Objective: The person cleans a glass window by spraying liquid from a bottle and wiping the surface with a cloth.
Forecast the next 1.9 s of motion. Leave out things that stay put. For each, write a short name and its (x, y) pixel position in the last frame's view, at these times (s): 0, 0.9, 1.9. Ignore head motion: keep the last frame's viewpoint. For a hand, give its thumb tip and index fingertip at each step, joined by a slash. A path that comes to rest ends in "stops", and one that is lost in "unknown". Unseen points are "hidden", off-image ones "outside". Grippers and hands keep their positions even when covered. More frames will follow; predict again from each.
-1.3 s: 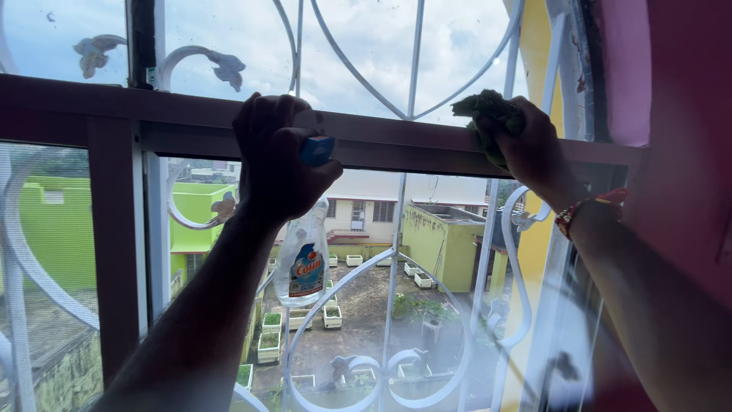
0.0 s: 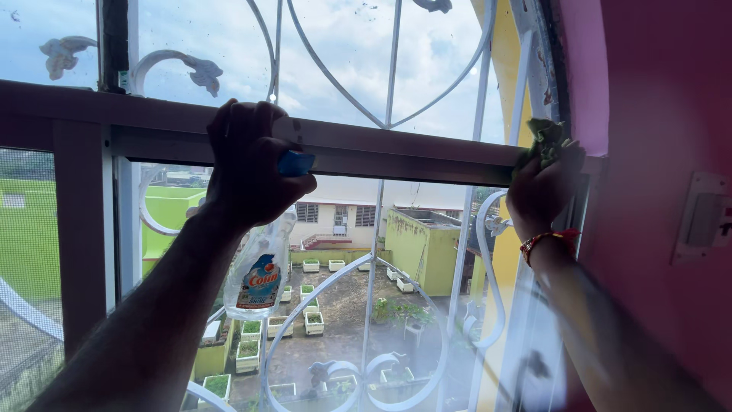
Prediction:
right hand: (528, 149)/(569, 138) (531, 160)/(558, 147) (523, 150)/(543, 150)

